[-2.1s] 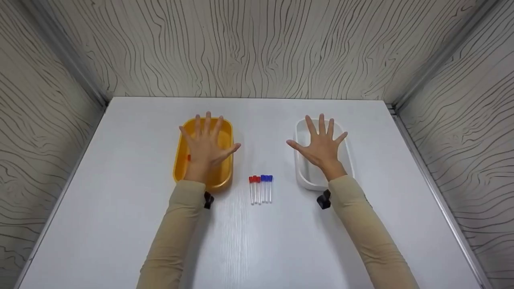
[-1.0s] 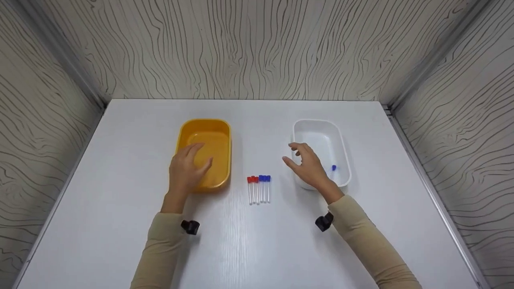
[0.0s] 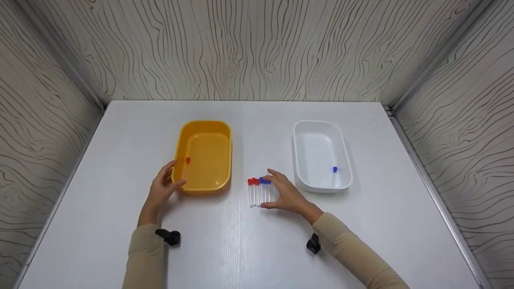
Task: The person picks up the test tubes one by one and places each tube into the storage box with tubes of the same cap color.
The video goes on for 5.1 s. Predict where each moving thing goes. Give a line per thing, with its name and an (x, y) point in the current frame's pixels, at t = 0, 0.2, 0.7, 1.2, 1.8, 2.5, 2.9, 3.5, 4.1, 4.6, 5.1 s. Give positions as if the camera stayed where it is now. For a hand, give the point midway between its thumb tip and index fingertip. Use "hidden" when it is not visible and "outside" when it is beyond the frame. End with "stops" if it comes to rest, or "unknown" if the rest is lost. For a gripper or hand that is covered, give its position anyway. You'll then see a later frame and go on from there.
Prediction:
red-capped test tube: (258, 193) (258, 193) (258, 193) (258, 192) (252, 184) (231, 167) (219, 165) (206, 168) (207, 173) (207, 178) (207, 178)
right hand: (268, 199) (266, 199) (263, 199) (263, 200) (255, 190) (235, 173) (223, 172) (209, 174) unknown

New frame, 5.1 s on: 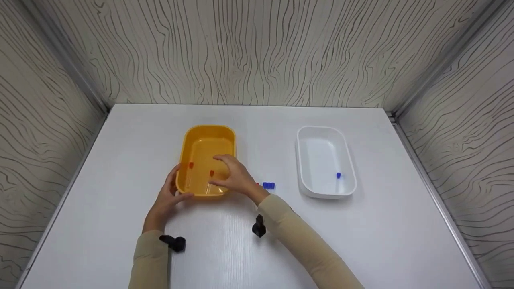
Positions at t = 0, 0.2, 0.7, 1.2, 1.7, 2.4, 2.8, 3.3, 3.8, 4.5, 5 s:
red-capped test tube: (258, 197) (258, 197) (258, 197) (258, 197) (258, 197) (258, 197) (258, 197) (259, 196) (255, 190) (244, 181) (233, 178)
right hand: (217, 176) (222, 177) (236, 183) (250, 192) (259, 200) (263, 205) unknown

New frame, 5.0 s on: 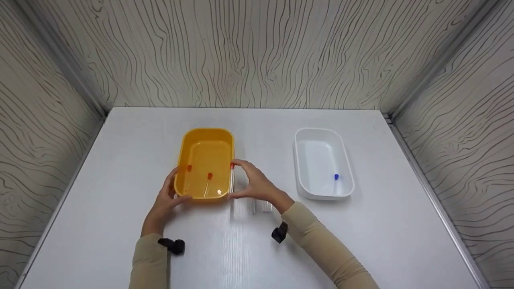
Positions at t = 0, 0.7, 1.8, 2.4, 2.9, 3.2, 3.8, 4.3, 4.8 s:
red-capped test tube: (231, 180) (219, 172) (203, 173) (201, 176) (200, 178) (202, 185) stops
right hand: (235, 186) (224, 179) (207, 178) (205, 181) (204, 184) (204, 184) (205, 180) (216, 182) (228, 186)

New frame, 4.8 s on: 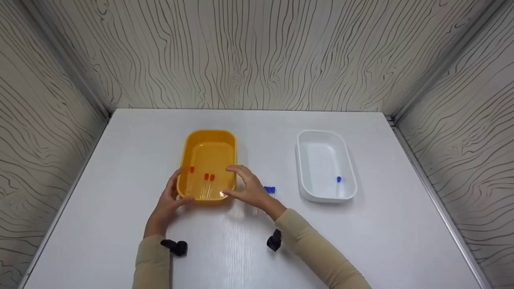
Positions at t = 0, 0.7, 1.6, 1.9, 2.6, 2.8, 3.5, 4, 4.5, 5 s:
red-capped test tube: (255, 202) (255, 202) (255, 202) (255, 202) (255, 202) (255, 201) (252, 194) (247, 185) (237, 180) (227, 174)
right hand: (230, 187) (248, 196) (259, 208) (260, 209) (259, 209) (259, 208) (256, 201) (251, 192) (241, 187) (231, 182)

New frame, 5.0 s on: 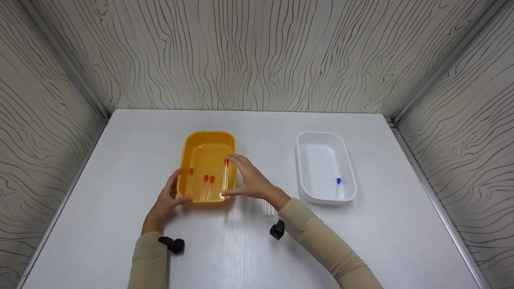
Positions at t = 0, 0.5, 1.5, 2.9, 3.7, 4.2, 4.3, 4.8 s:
red-capped test tube: (226, 176) (216, 176) (201, 176) (200, 185) (192, 187) stops
right hand: (230, 183) (221, 182) (205, 182) (203, 188) (206, 182) (214, 181) (217, 180) (235, 185)

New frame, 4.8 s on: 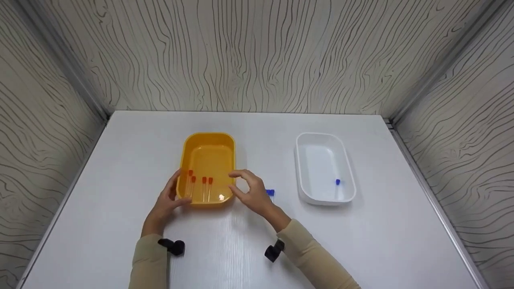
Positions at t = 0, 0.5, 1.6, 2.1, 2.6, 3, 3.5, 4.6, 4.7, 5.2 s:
left hand: (194, 189) (193, 188) (174, 187) (187, 196) (214, 206) (241, 216) (262, 221) (272, 211) stops
right hand: (235, 187) (268, 187) (352, 190) stops

